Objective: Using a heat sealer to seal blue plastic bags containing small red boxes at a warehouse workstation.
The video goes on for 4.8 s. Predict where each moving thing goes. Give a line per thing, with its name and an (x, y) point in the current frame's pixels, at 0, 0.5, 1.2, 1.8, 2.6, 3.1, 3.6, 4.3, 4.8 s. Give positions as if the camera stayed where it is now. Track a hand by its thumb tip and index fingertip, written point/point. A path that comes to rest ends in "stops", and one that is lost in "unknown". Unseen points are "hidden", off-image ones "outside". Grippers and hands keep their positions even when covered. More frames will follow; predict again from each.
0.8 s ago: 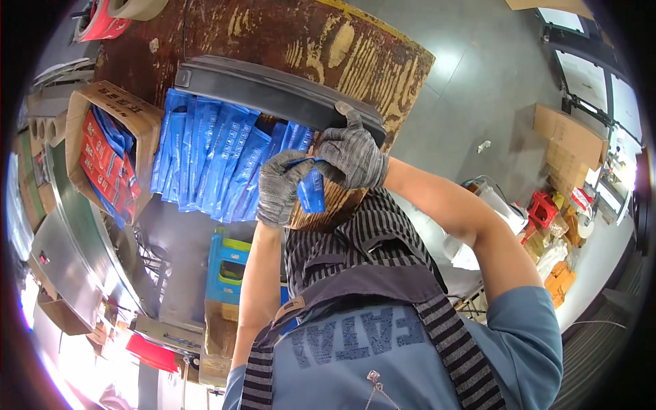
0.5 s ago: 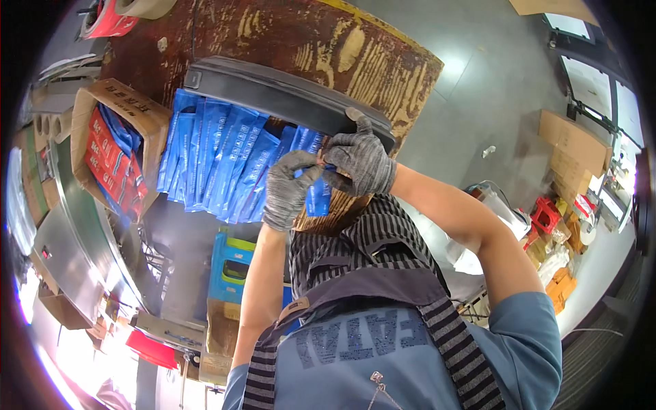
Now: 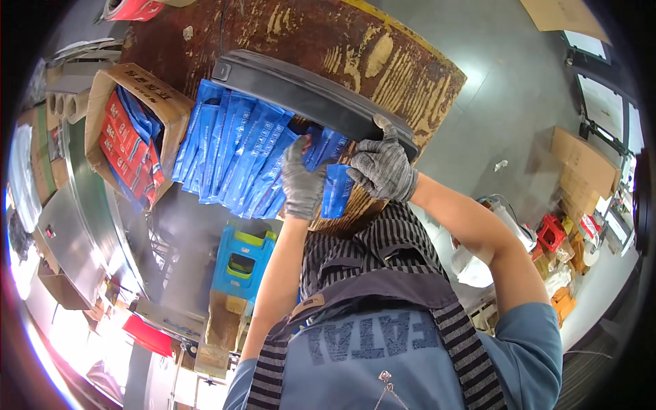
dark gray heat sealer: (313, 97) (317, 97) (321, 105) (323, 106) (322, 125) (309, 117) (317, 97) stops
blue plastic bag: (322, 153) (305, 157) (308, 158) (308, 158) hidden hidden hidden hidden hidden
blue plastic bag: (336, 191) (341, 192) (338, 184) (328, 198) (304, 198) (313, 186) (318, 160) stops
blue plastic bag: hidden hidden hidden hidden hidden hidden hidden (232, 223) (331, 189)
left hand: (325, 160)/(311, 140) (302, 179)/(289, 155) (336, 181)/(332, 174) (327, 189)/(323, 175) (297, 168)/(293, 150) (314, 150)/(308, 132) (148, 170)/(141, 157) (212, 228)/(208, 206) (330, 170)/(330, 158)
right hand: (353, 171)/(356, 168) (352, 176)/(358, 172) (353, 176)/(356, 168) (349, 183)/(349, 165) (343, 201)/(332, 189) (338, 196)/(335, 178) (346, 188)/(355, 158) (347, 185)/(352, 159) (351, 167)/(351, 160)

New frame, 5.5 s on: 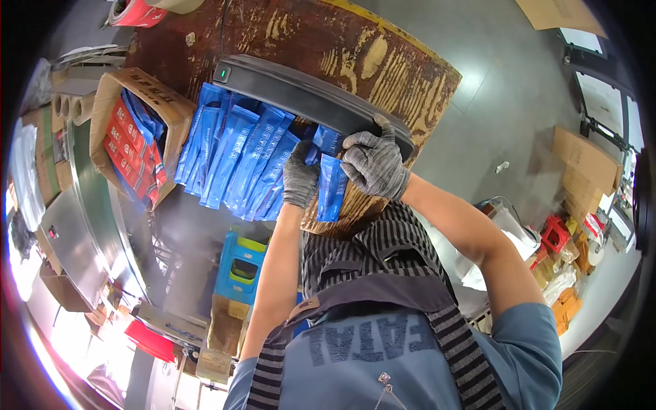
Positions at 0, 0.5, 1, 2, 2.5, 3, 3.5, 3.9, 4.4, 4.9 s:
dark gray heat sealer: (313, 98) (313, 98) (311, 101) (322, 109) (319, 121) (315, 117) (312, 99) stops
blue plastic bag: (330, 189) (330, 189) (328, 191) (306, 187) (307, 184) (311, 181) (315, 163) stops
blue plastic bag: hidden hidden hidden hidden hidden hidden hidden (134, 122) (91, 149) (326, 185)
left hand: (321, 159)/(309, 140) (318, 154)/(310, 140) (320, 163)/(310, 145) (314, 184)/(304, 163) (312, 173)/(306, 161) (318, 173)/(312, 149) (203, 171)/(195, 164) (137, 137)/(137, 123) (90, 157)/(87, 148) (328, 181)/(324, 167)

